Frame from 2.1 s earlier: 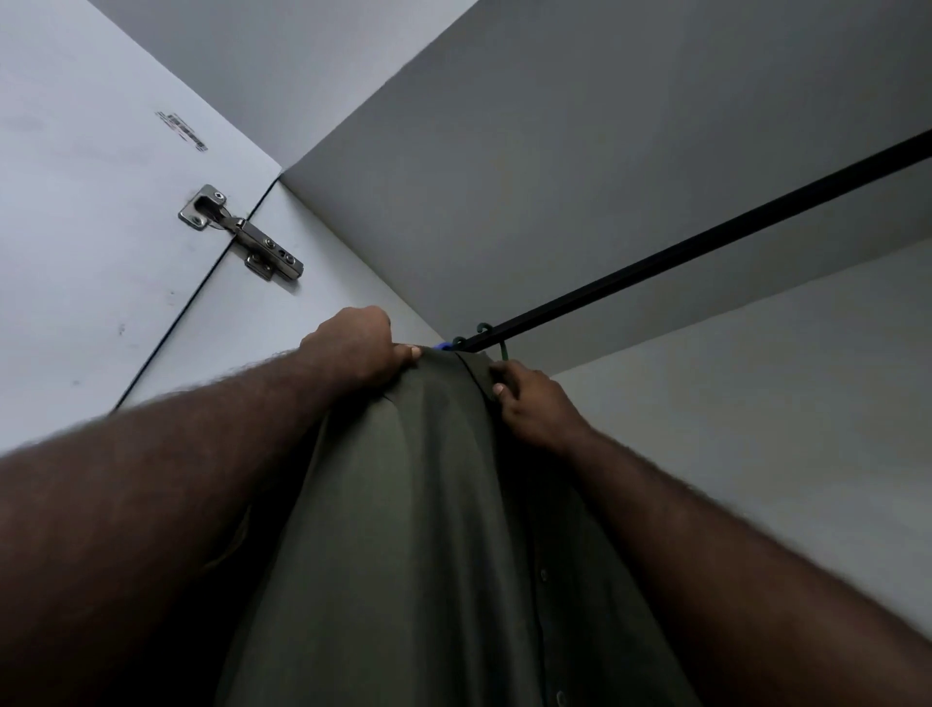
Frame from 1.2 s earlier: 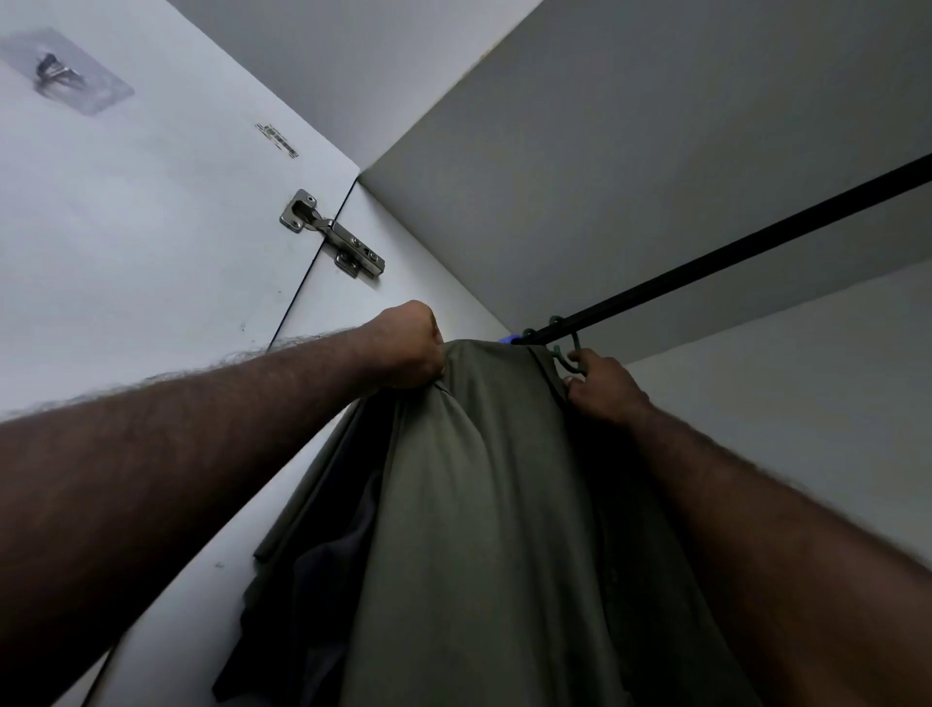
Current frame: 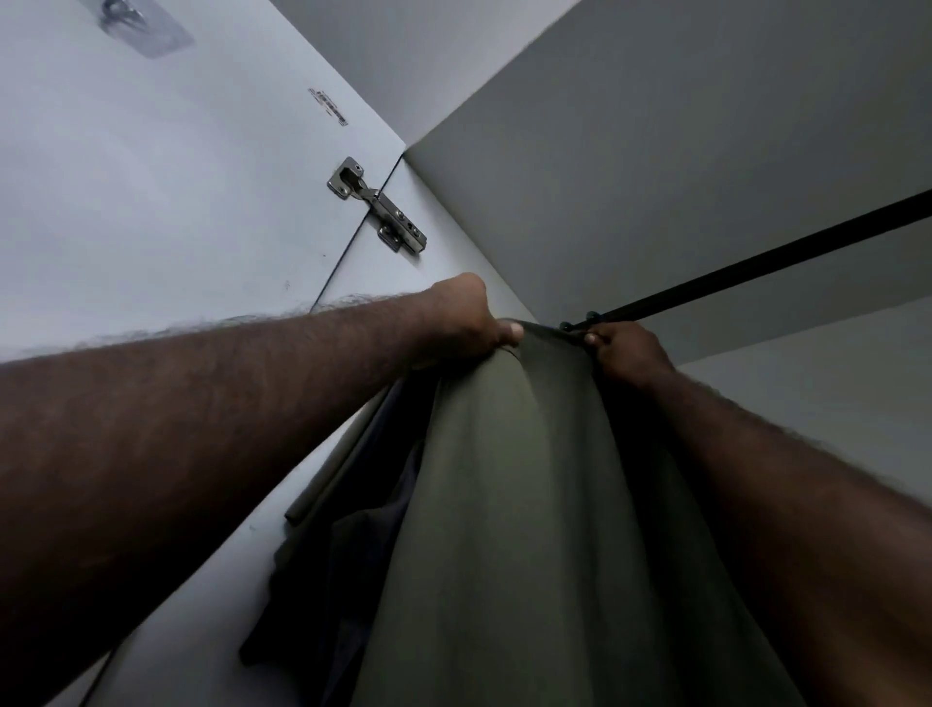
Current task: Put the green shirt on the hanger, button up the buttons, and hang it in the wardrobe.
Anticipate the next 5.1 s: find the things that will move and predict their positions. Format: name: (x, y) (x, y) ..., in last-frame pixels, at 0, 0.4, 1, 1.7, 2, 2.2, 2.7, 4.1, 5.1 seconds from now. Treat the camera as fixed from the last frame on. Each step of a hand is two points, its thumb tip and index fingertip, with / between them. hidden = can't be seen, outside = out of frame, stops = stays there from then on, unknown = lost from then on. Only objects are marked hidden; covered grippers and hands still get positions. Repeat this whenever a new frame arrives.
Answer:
olive green shirt: (561, 525) (562, 570) (611, 654) outside outside outside outside outside (632, 647)
green hanger with shirt: (593, 322) (594, 320) (623, 360) stops
left hand: (514, 331)/(478, 327) (459, 386)/(446, 394) (466, 409)/(441, 443) (332, 460)/(250, 464) (173, 333)/(56, 374) (252, 279)/(151, 292) outside outside/(558, 644) (477, 536)/(476, 541)
right hand: (586, 342)/(577, 343) (553, 354)/(566, 328) (495, 378)/(491, 408) (474, 458)/(484, 450) (433, 540)/(450, 457) (420, 598)/(431, 489) (455, 652)/(435, 549) (719, 530)/(717, 537) (554, 374)/(550, 376)

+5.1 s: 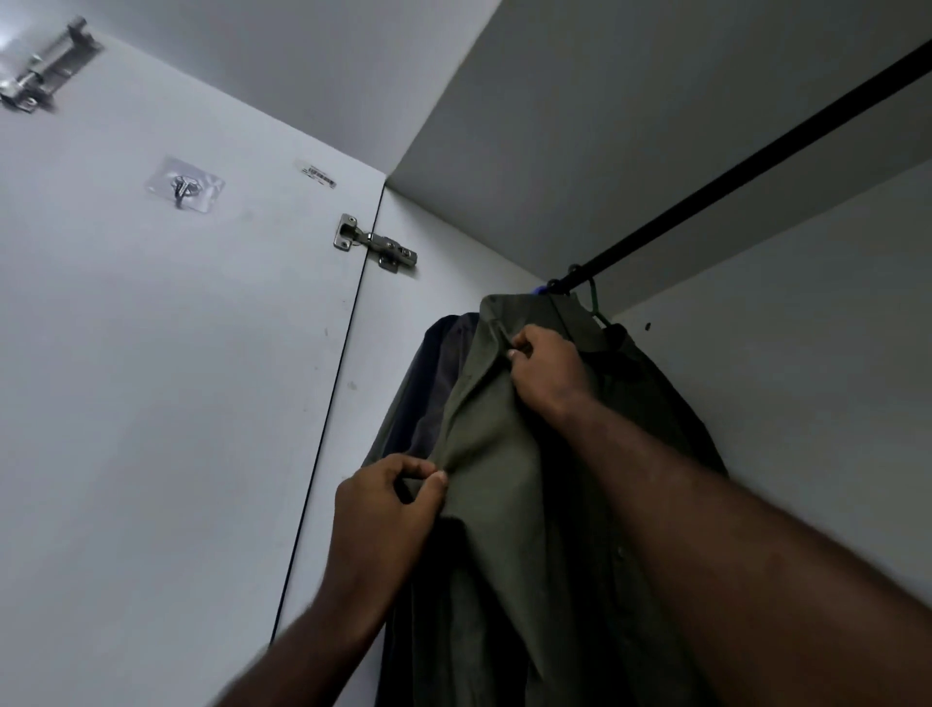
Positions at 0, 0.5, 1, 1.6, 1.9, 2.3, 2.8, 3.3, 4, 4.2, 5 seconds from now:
olive green shirt: (553, 510) (550, 584) (570, 636) (562, 619) (556, 599) (559, 500) (570, 479) (578, 484) (600, 488) (596, 482) (592, 565)
left hand: (444, 467)/(443, 469) (425, 523)/(373, 500) outside/(437, 702) outside (718, 652)/(715, 605) (730, 525)/(738, 487) (697, 534)/(681, 509) (737, 525)/(745, 467) (756, 597)/(757, 540) (748, 611)/(745, 565) (685, 480)/(695, 484)
right hand: (509, 351)/(508, 352) (498, 535)/(516, 510) outside outside outside (753, 510)/(778, 529) (763, 485)/(779, 483) (775, 427)/(811, 451) (883, 533)/(911, 520) outside (784, 547)/(778, 563)

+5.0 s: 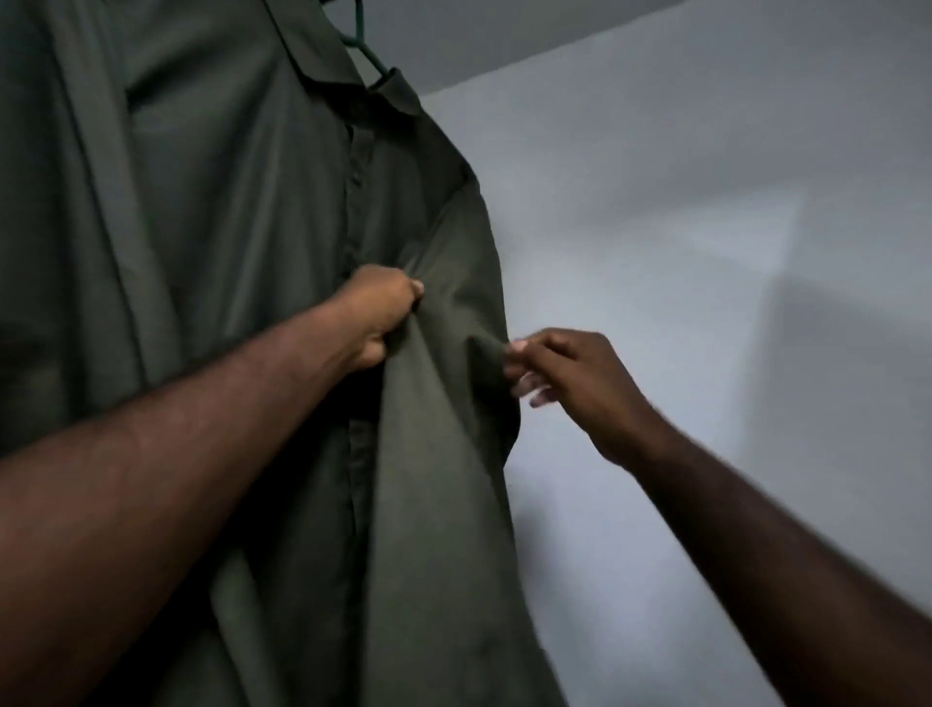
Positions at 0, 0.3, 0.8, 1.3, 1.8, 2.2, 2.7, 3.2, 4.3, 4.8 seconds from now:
olive green shirt: (306, 394) (249, 409) (227, 424) (210, 428) (202, 443) (227, 457) (223, 510) (261, 543) (244, 531) (254, 521)
left hand: (428, 290)/(437, 296) (354, 288)/(356, 298) (321, 303)/(301, 319) (322, 455)/(293, 436) (301, 515)/(309, 491) (297, 611)/(349, 573) outside outside outside outside
right hand: (515, 346)/(506, 363) (477, 531)/(470, 535) (486, 474)/(486, 505) (534, 599)/(529, 607) (500, 670)/outside (470, 593)/(464, 609) outside outside outside outside

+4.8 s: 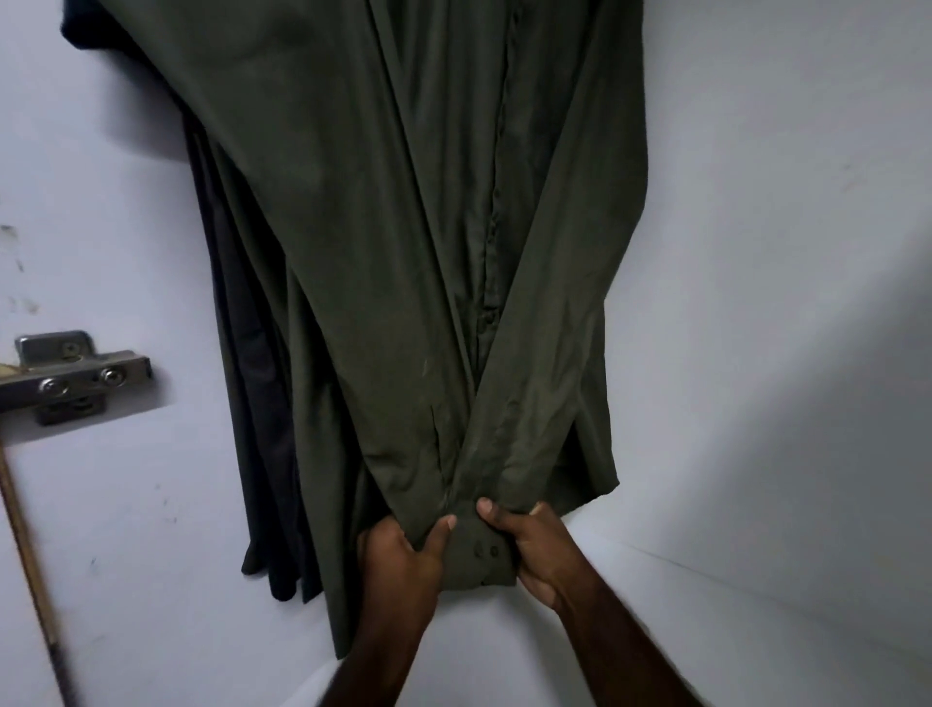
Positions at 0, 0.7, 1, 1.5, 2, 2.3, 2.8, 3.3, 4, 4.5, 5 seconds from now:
olive green shirt: (422, 262) (422, 241) (418, 197) outside (437, 5) (426, 12) (416, 27) (388, 75) (426, 216) (502, 274) (433, 281)
left hand: (449, 512)/(434, 501) (431, 507)/(407, 485) (514, 557)/(468, 465) outside outside outside outside (457, 136)/(442, 87) (497, 413)/(490, 381) (529, 406)/(502, 361) (467, 401)/(468, 312)
right hand: (476, 503)/(471, 487) (483, 459)/(535, 423) (456, 420)/(472, 375) (484, 119)/(475, 55) outside outside outside outside (568, 460)/(584, 438) (435, 507)/(448, 469) (464, 506)/(454, 486)

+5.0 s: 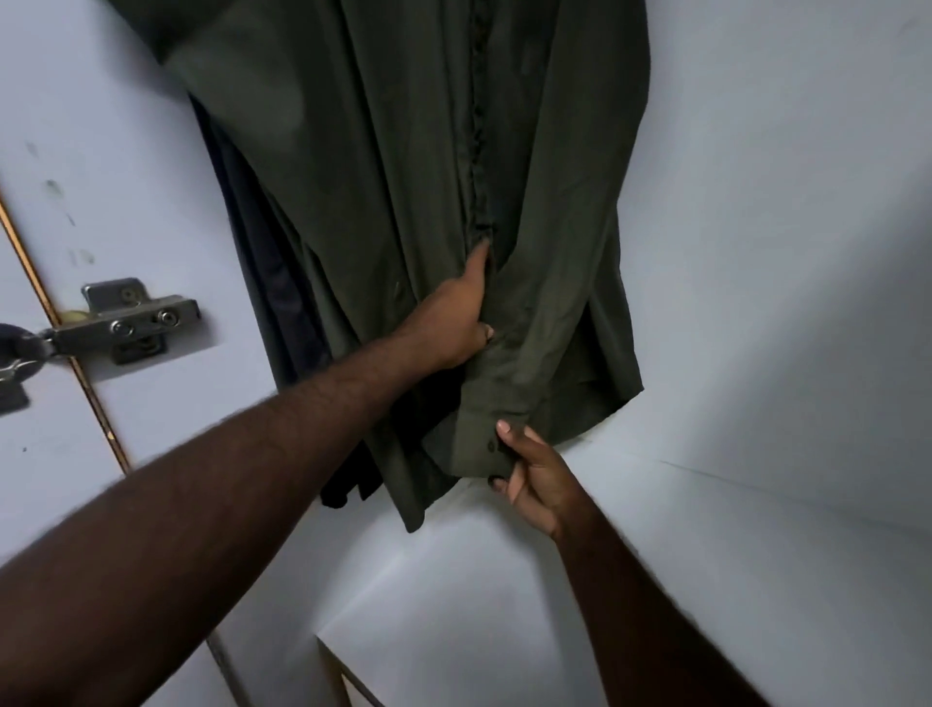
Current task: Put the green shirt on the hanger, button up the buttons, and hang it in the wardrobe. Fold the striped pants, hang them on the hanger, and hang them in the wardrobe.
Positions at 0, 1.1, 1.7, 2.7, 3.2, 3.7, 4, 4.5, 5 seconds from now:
olive green shirt: (444, 197) (416, 76) (380, 83) (460, 363) hidden hidden hidden hidden hidden
left hand: (491, 328)/(485, 240) (483, 308)/(486, 256) (466, 380)/(471, 320) outside unknown
right hand: (496, 427)/(486, 410) (481, 317)/(505, 285) (451, 383)/(484, 365) outside unknown

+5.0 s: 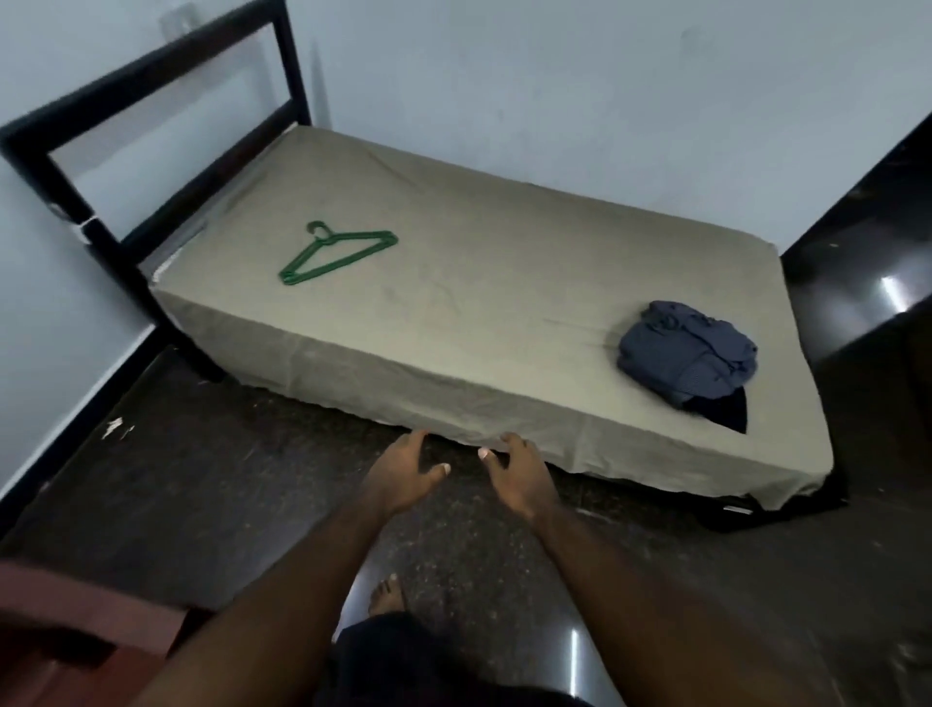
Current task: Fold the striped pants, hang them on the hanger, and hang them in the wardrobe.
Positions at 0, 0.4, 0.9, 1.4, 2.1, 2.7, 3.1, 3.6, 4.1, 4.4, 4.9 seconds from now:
blue striped pants: (687, 351) (687, 351) (687, 351) (694, 345) (673, 282) (557, 209) (494, 234) (511, 239) (541, 279) (551, 268) (574, 243)
dark navy garment: (724, 408) (724, 408) (724, 408) (724, 408) (724, 408) (724, 408) (724, 408) (724, 408) (599, 364) (641, 342) (736, 326)
left hand: (445, 468)/(426, 431) (502, 391)/(490, 368) (615, 343)/(602, 335) (638, 330)/(626, 332) (653, 264)/(650, 276) (591, 131)/(576, 151) (472, 218)/(485, 229) (502, 242)/(510, 235) (527, 275)/(536, 268) (546, 255)/(545, 248) (570, 232)/(578, 224)
right hand: (481, 449)/(501, 437) (526, 378)/(544, 379) (635, 354)/(638, 366) (680, 353)/(685, 368) (634, 253)/(633, 249) (614, 227)/(598, 225) (472, 234)/(468, 229) (578, 318)/(578, 320) (593, 345)/(593, 349) (696, 296)/(691, 302) (742, 280)/(743, 292)

